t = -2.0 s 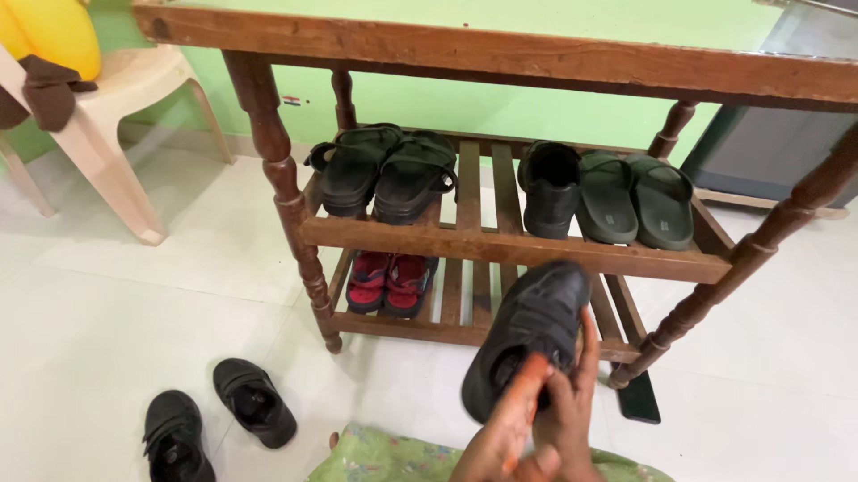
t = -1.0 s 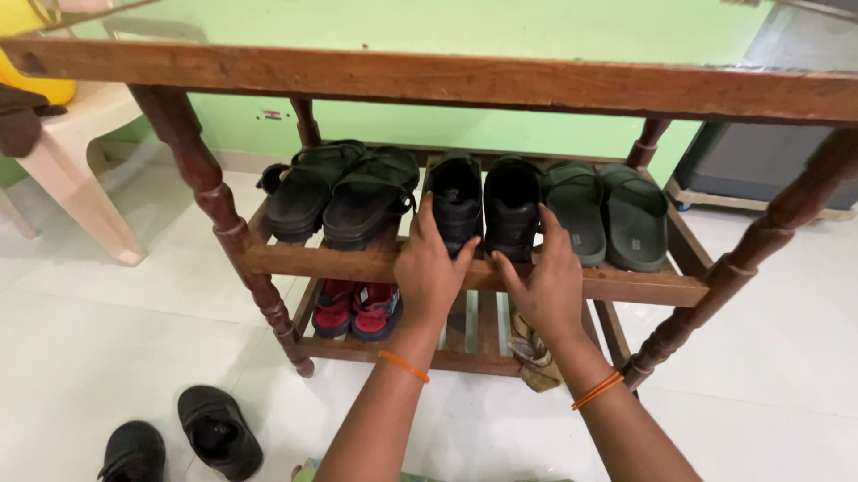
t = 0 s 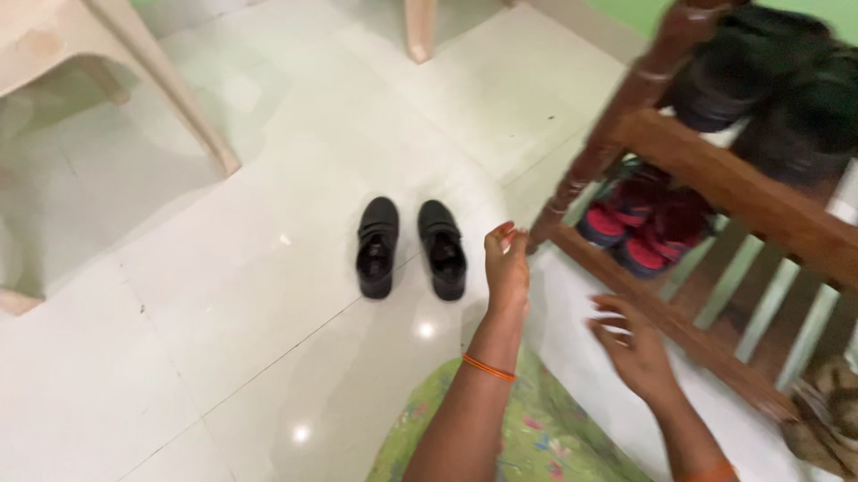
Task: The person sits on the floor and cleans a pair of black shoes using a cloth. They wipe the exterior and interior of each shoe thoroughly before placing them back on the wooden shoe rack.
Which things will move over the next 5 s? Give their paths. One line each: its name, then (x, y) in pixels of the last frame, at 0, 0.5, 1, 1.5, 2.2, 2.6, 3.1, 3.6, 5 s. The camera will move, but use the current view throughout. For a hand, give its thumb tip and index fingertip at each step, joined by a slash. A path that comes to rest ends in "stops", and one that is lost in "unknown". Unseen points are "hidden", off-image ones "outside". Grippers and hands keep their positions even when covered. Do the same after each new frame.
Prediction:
small black velcro shoe: (442, 249) (442, 249) (538, 302) (640, 416) (648, 395) stops
tan cleaning cloth: (824, 412) (824, 412) (824, 412) (824, 412) (811, 417) (704, 302) (716, 302) (714, 287) (767, 332)
left hand: (526, 231)/(515, 222) (485, 211)/(487, 208) (513, 225)/(503, 212) (616, 378)/(594, 345) (672, 328)/(666, 302) (659, 306)/(664, 277) (675, 304)/(676, 277) (685, 304)/(694, 267) (711, 324)/(713, 296)
right hand: (590, 326)/(594, 302) (452, 289)/(463, 263) (551, 333)/(558, 316) (669, 474)/(673, 451) (797, 439)/(794, 421) (682, 303)/(713, 286) (737, 310)/(745, 282) (696, 293)/(723, 262) (764, 350)/(754, 324)

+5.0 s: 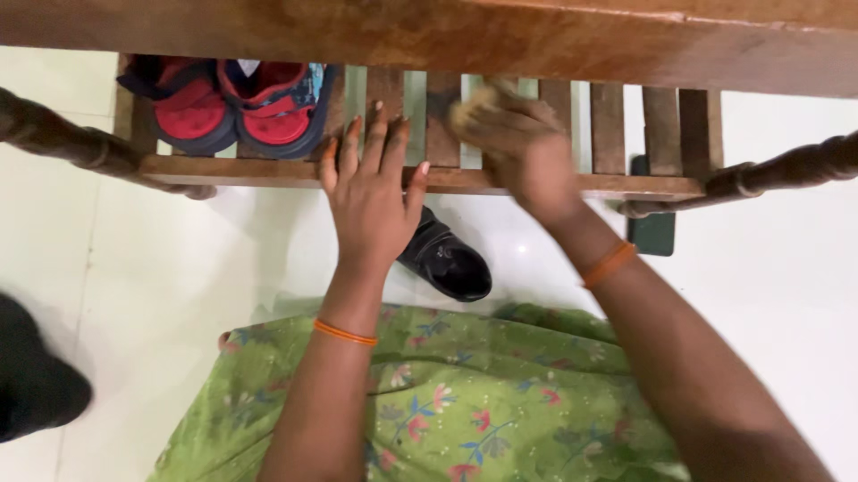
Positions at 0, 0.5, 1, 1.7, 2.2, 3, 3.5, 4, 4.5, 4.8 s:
tan cleaning cloth: (485, 118) (660, 120) hidden hidden (700, 144) (647, 211) (553, 174) (452, 174) (162, 190) (110, 185)
left hand: (423, 164)/(402, 123) (427, 161)/(412, 117) (427, 154)/(412, 119) (420, 147)/(406, 123) (421, 171)/(410, 136) (424, 196)/(409, 151) (437, 199)/(426, 152) (497, 376)/(505, 324) outside outside
right hand: (495, 143)/(465, 121) (636, 153)/(644, 100) outside (641, 20)/(647, 8) (659, 145)/(685, 118) (658, 211)/(682, 207) (536, 211)/(558, 183) (423, 247)/(412, 198) (192, 230)/(114, 197) (130, 227)/(74, 205)

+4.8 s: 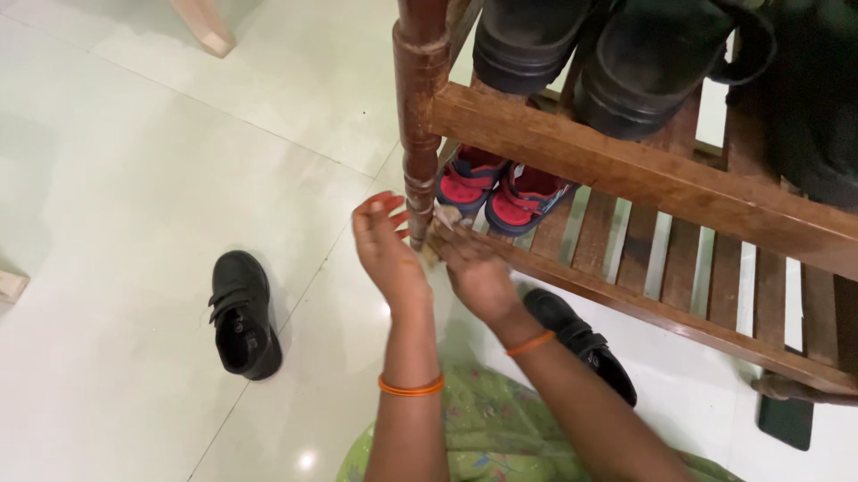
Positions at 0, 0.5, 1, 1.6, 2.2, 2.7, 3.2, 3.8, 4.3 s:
small black velcro shoe: (581, 345) (581, 345) (581, 345) (612, 380) (611, 397) (644, 392) (695, 333) (717, 339) (739, 354)
tan cleaning cloth: (445, 230) hidden hidden hidden hidden outside outside stops
left hand: (380, 203)/(394, 195) (493, 233)/(471, 194) (512, 236)/(494, 204) (614, 330)/(595, 316) (573, 379)/(538, 363) (609, 399)/(587, 342) (655, 340)/(644, 289) (658, 344)/(693, 310) (686, 366)/(688, 318)
right hand: (453, 260)/(436, 236) (504, 231)/(549, 171) (544, 238)/(569, 192) (634, 388)/(630, 375) (620, 418)/(629, 413) (776, 455)/(747, 450) (759, 337)/(745, 321) (698, 345)/(697, 351) (727, 362)/(694, 345)

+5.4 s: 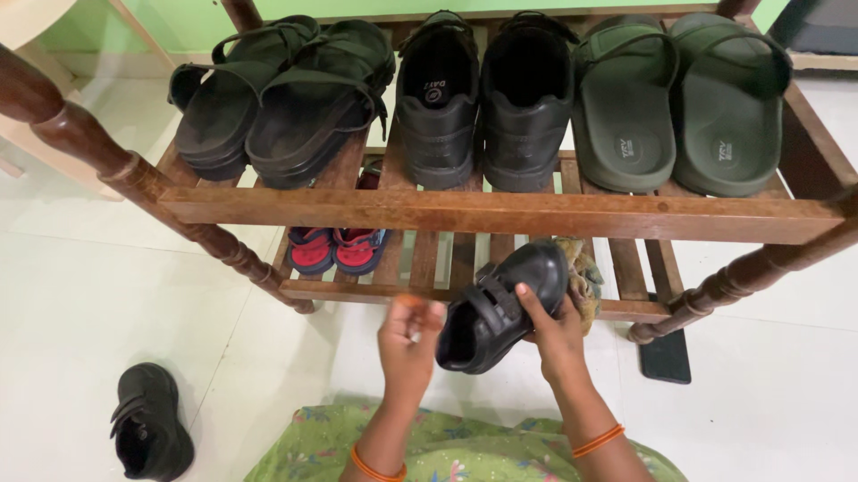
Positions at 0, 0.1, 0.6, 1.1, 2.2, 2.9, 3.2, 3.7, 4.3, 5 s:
small black velcro shoe: (499, 308) (505, 304) (497, 312) (478, 331) (449, 314) (486, 372) (463, 344) (491, 371) (437, 340) (438, 311)
tan cleaning cloth: (581, 281) (581, 281) (581, 281) (581, 281) (469, 307) (488, 304) (489, 291) (512, 309) (463, 310) (474, 382)
left hand: (444, 306)/(433, 308) (479, 335)/(461, 318) (480, 334)/(466, 317) (390, 294)/(398, 294) (414, 299)/(435, 293) (472, 329)/(467, 294) (427, 311)/(432, 278) (472, 321)/(476, 301) (394, 309)/(415, 286) (397, 313)/(400, 275)
right hand: (525, 289)/(529, 283) (525, 288)/(531, 282) (501, 297)/(512, 282) (490, 306)/(499, 294) (490, 319)/(498, 283) (509, 302)/(493, 277) (502, 310)/(497, 274) (538, 297)/(530, 264) (472, 335)/(468, 295) (471, 366)/(476, 307)

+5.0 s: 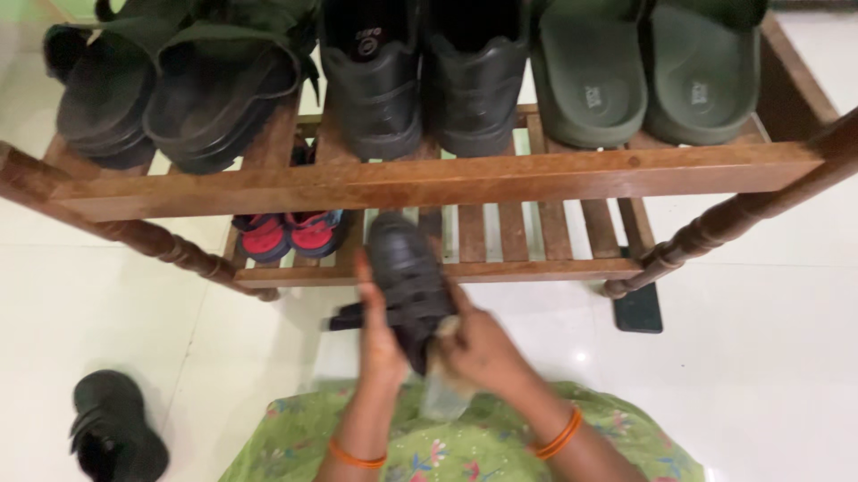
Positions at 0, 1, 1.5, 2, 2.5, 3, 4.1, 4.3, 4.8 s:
small black velcro shoe: (409, 288) (439, 326) (333, 295) (412, 293) (417, 293) (466, 322) (364, 295) (396, 298) (414, 287)
tan cleaning cloth: (448, 368) (427, 295) (388, 334) (467, 307) (498, 300) (488, 287) (439, 315) (435, 325) (447, 371)
left hand: (362, 294)/(365, 250) (422, 306)/(429, 277) (297, 297)/(316, 275) (405, 296)/(364, 248) (401, 288)/(379, 254) (486, 339)/(440, 265) (323, 292)/(363, 262) (359, 288)/(403, 264) (376, 290)/(389, 260)
right hand: (447, 342)/(450, 280) (435, 335)/(414, 285) (429, 344)/(401, 293) (445, 315)/(446, 268) (482, 285)/(501, 252) (497, 284)/(504, 228) (467, 326)/(445, 273) (462, 346)/(433, 302) (450, 385)/(443, 351)

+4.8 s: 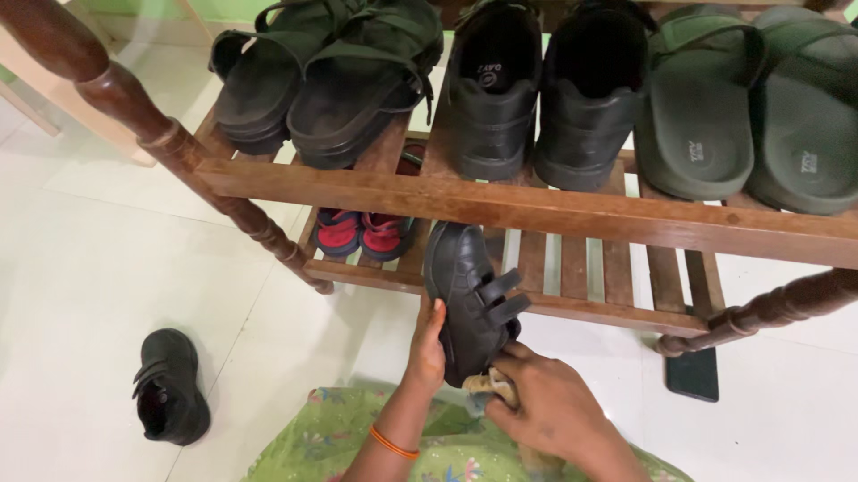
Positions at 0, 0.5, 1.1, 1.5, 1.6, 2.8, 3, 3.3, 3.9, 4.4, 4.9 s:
small black velcro shoe: (471, 303) (477, 295) (468, 274) (470, 278) (470, 280) (468, 285) (470, 300) (476, 316) (516, 379) (498, 369) (523, 368)
tan cleaning cloth: (496, 390) (492, 380) (472, 359) (470, 356) (467, 355) (452, 371) (557, 340) (496, 308) (553, 294) (533, 295) (580, 280)
left hand: (436, 299)/(450, 273) (443, 296)/(460, 280) (472, 323)/(466, 296) (452, 306)/(444, 301) (442, 300)/(435, 301) (447, 318)/(445, 253) (444, 321)/(452, 257) (445, 314)/(455, 272) (494, 367)/(520, 328) (474, 359)/(502, 317) (477, 355)/(518, 310)
right hand: (495, 404)/(492, 369) (488, 390)/(488, 356) (476, 374)/(476, 342) (467, 362)/(476, 337) (464, 364)/(473, 338) (462, 388)/(457, 360) (555, 314)/(550, 302) (507, 328)/(510, 267) (547, 302)/(553, 280) (542, 297)/(549, 283) (607, 283)/(600, 256)

